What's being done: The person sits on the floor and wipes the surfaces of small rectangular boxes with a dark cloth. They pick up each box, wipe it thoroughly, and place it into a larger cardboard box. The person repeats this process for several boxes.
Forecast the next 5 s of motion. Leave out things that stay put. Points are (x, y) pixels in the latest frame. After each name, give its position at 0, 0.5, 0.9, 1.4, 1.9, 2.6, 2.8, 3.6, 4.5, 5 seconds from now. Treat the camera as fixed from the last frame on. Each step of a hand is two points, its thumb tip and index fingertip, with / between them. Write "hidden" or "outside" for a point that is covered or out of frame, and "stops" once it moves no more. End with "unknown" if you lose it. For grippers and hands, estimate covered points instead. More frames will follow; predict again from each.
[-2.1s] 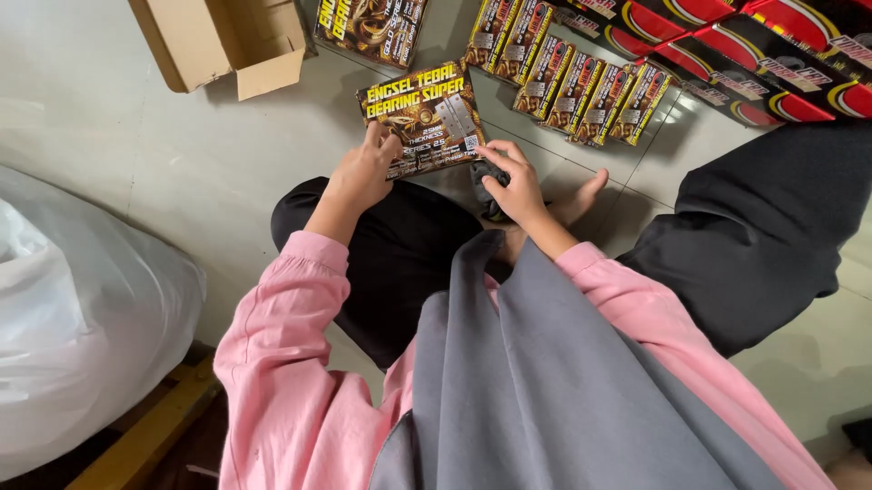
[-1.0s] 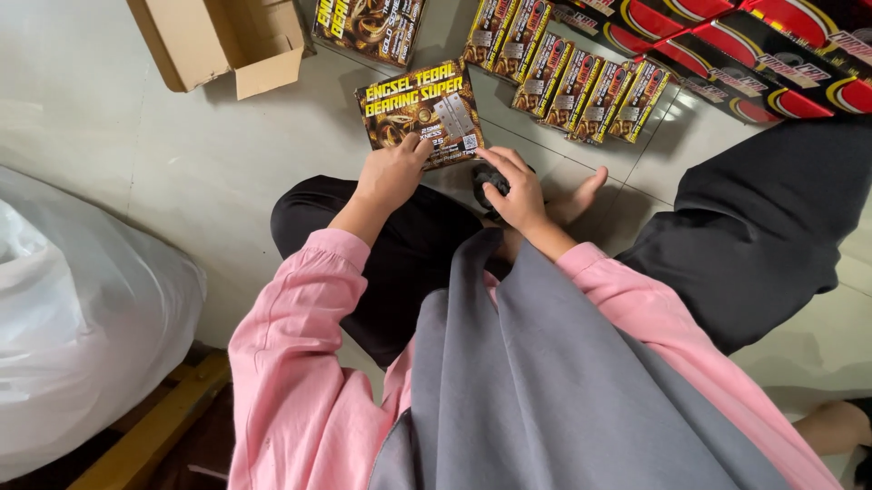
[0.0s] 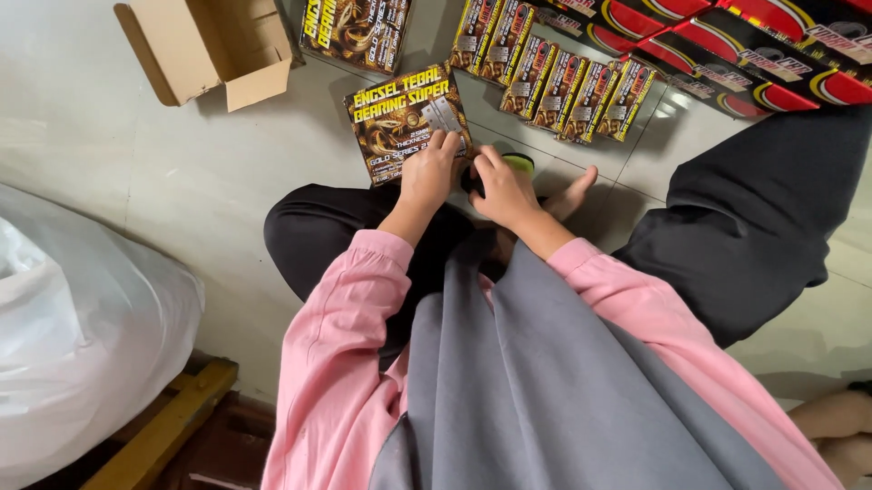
large closed printed hinge box with yellow lettering: (409, 122) (409, 120) (409, 120) (408, 123) (408, 123) (407, 122) (408, 124) (407, 125) (422, 137) (423, 143)
dark gray cloth with green patch: (496, 177) (494, 179) (520, 168) (531, 161) (525, 165) (523, 168) (521, 169) (520, 165) (467, 209) (466, 204)
left hand: (459, 162)/(451, 149) (432, 162)/(441, 154) (387, 167)/(396, 170) (375, 185)/(373, 181) (372, 178)/(372, 182) (389, 184)/(391, 169) (396, 183)/(392, 172) (434, 166)/(438, 161) (418, 151)/(373, 113) (410, 182)/(377, 149)
right hand: (474, 194)/(477, 177) (485, 180)/(473, 158) (481, 174)/(467, 157) (485, 176)/(470, 160) (484, 182)/(470, 162) (488, 175)/(473, 161) (484, 174)/(471, 163) (477, 177)/(467, 163) (465, 174)/(469, 171) (455, 175)/(470, 141)

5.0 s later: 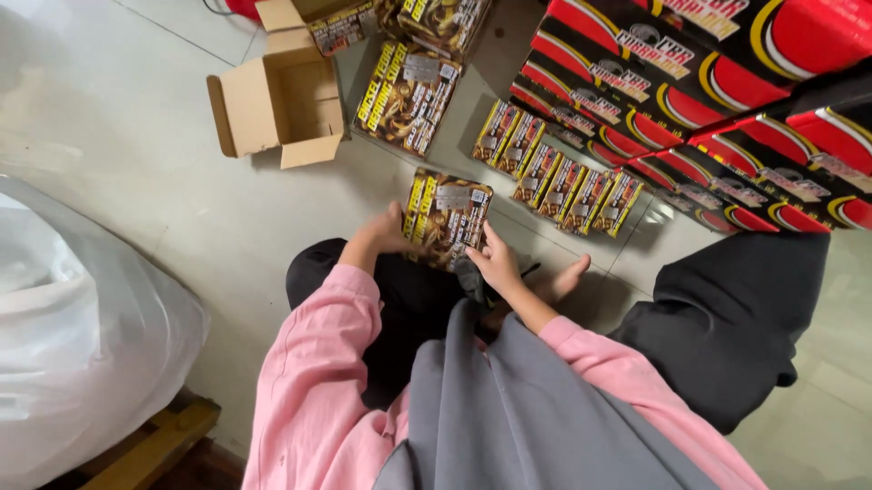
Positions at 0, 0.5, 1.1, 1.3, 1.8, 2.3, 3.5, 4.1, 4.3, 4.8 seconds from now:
large closed printed hinge box with yellow lettering: (444, 219) (439, 214) (410, 92) (406, 84) (410, 85) (411, 96) stops
dark gray cloth with green patch: (476, 278) (470, 279) (435, 188) (430, 191) (426, 191) (459, 248) (524, 282) (534, 286) (574, 300) (650, 275)
open cardboard box with brown interior: (328, 16) (328, 16) (328, 16) (328, 16) (328, 16) (328, 16) (465, 216) (468, 225) (464, 218) (456, 228)
left hand: (429, 251)/(403, 219) (423, 220)/(400, 207) (394, 102)/(375, 81) (398, 139)/(372, 68) (375, 146)/(367, 74) (335, 20)/(315, 55) (442, 242)/(430, 234) (477, 293)/(483, 269) (461, 259)/(457, 236) (489, 281)/(459, 249)
right hand: (468, 251)/(485, 223) (467, 256)/(482, 223) (422, 173)/(457, 116) (413, 176)/(454, 116) (415, 161)/(448, 120) (458, 191)/(440, 199) (517, 240)/(527, 225) (529, 267)/(553, 252) (582, 291)/(569, 258) (664, 271)/(648, 242)

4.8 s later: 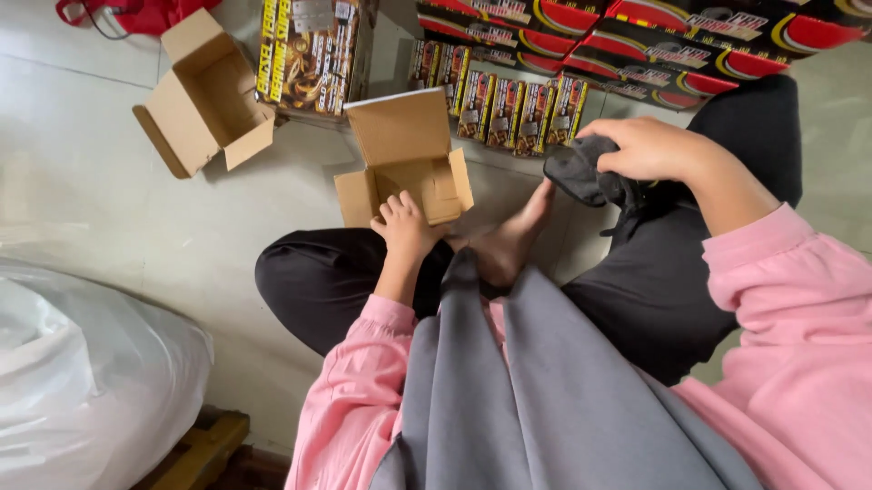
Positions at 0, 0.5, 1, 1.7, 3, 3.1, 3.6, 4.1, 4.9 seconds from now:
dark gray cloth with green patch: (589, 171) (583, 202) (574, 198) (536, 168) (451, 167) (453, 177) (452, 178) (479, 204) (453, 186)
small printed rectangular box with white back: (424, 64) (424, 64) (420, 55) (369, 25) (424, 192) (422, 193) (429, 200) (423, 191) (428, 190)
left hand: (450, 229)/(411, 206) (436, 80)/(412, 78) (433, 89)/(404, 88) (378, 39)/(343, 28) (410, 187)/(444, 189) (409, 186)/(442, 187) (417, 190)/(449, 194) stops
right hand: (598, 163)/(581, 138) (593, 199)/(565, 185) (592, 199)/(565, 181) (560, 196)/(533, 139) (469, 167)/(441, 149) (462, 182)/(435, 167) (461, 180)/(437, 173) (474, 194)/(448, 175) (424, 225)/(418, 221)

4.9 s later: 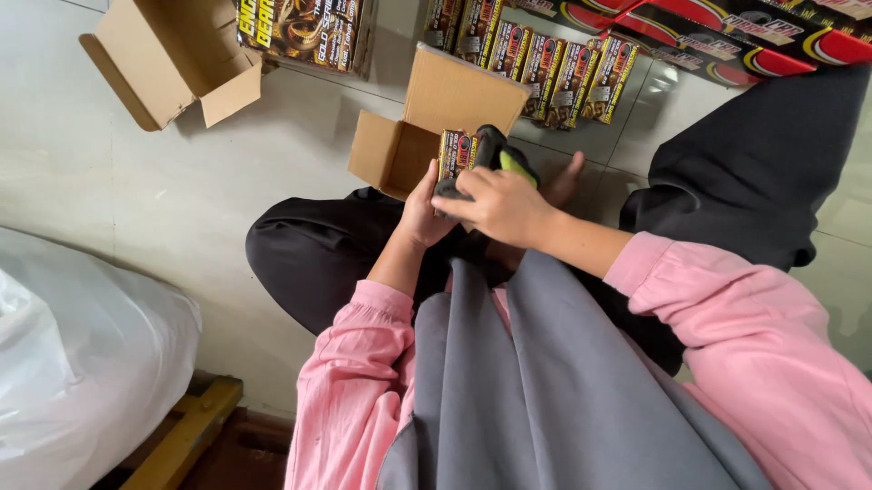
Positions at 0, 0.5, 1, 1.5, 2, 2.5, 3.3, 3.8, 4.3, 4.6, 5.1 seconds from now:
dark gray cloth with green patch: (488, 166) (489, 166) (513, 141) (496, 155) (503, 157) (475, 149) (460, 169) (473, 188) (481, 186) (472, 190) (467, 185)
small printed rectangular box with white back: (455, 165) (453, 163) (475, 180) (469, 179) (463, 177) (449, 183) (446, 183) (442, 172) (429, 169) (427, 159) (427, 160)
left hand: (431, 158)/(472, 168) (431, 160)/(469, 167) (484, 200)/(482, 154) (480, 194)/(475, 154) (459, 182)/(460, 157) (432, 161)/(454, 161) (440, 159)/(456, 130) (429, 162)/(443, 144) (412, 148)/(441, 145) (408, 145)/(431, 135) (414, 149)/(412, 128)
right hand: (450, 209)/(444, 203) (449, 214)/(446, 210) (501, 115)/(490, 108) (485, 145)/(480, 143) (497, 128)/(490, 131) (462, 161)/(460, 150) (455, 186)/(454, 176) (446, 222)/(449, 215) (447, 226)/(451, 219) (452, 217)/(454, 215) (455, 196)/(452, 189)

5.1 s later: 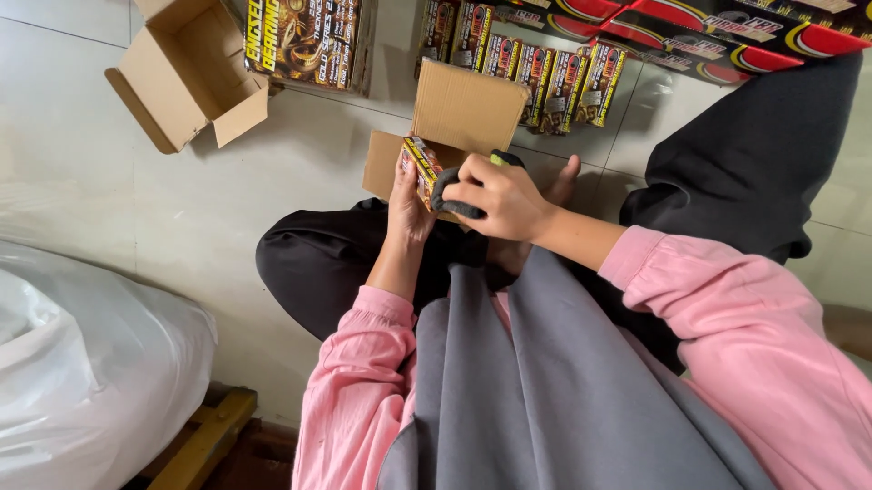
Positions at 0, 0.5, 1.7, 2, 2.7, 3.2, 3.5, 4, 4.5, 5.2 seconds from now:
dark gray cloth with green patch: (461, 191) (464, 192) (475, 157) (470, 193) (476, 154) (471, 169) (483, 159) (501, 142) (473, 180) (472, 159)
small printed rectangular box with white back: (425, 170) (429, 164) (473, 176) (474, 151) (461, 160) (460, 164) (464, 177) (493, 168) (464, 164) (472, 172)
left hand: (412, 160)/(410, 141) (416, 163)/(415, 140) (443, 177)/(457, 165) (439, 174)/(456, 165) (437, 166)/(451, 152) (436, 168)/(453, 155) (437, 179)/(460, 177) (439, 190)/(473, 184) (432, 168)/(464, 172) (432, 170)/(475, 182)
right hand: (449, 202)/(446, 195) (449, 196)/(448, 185) (462, 161)/(456, 155) (440, 214)/(438, 204) (468, 146)/(467, 146) (461, 157)/(462, 157) (475, 125)/(467, 129) (499, 103)/(497, 107) (457, 192)/(450, 187) (470, 160)/(462, 158)

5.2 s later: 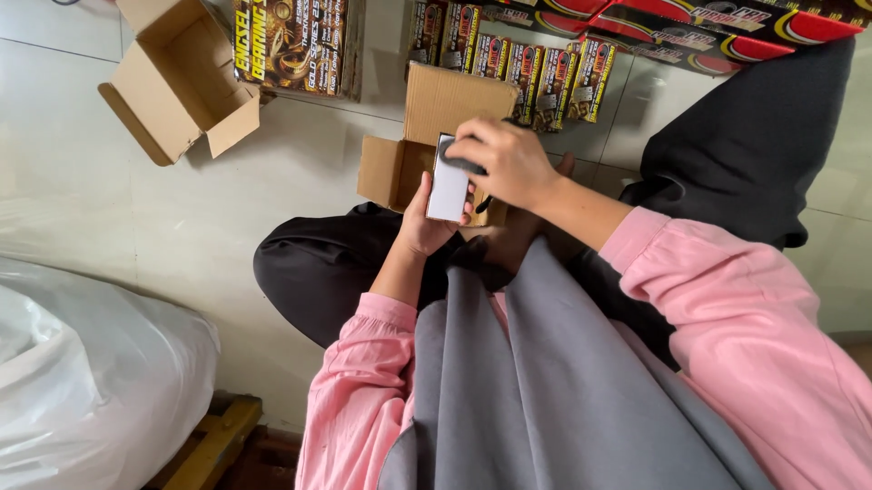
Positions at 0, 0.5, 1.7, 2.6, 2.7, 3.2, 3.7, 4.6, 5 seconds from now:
dark gray cloth with green patch: (465, 159) (475, 140) (528, 114) (547, 212) (531, 224) (542, 185) (614, 122) (609, 124) (606, 123)
open cardboard box with brown interior: (420, 166) (420, 166) (420, 166) (451, 179) (451, 177) (427, 165) (463, 163) stops
left hand: (426, 171)/(469, 182) (421, 167)/(463, 171) (440, 194)/(414, 157) (433, 187)/(388, 131) (437, 184)/(387, 132) (417, 175)/(360, 156) (460, 121)/(462, 87) (447, 63)/(430, 56) (467, 82)/(432, 57)
right hand: (463, 161)/(454, 159) (470, 137)/(468, 132) (516, 114)/(514, 90) (489, 185)/(531, 179) (484, 200)/(511, 187) (507, 180)/(529, 137) (657, 128)/(649, 92) (641, 130)/(628, 97) (636, 130)/(623, 98)

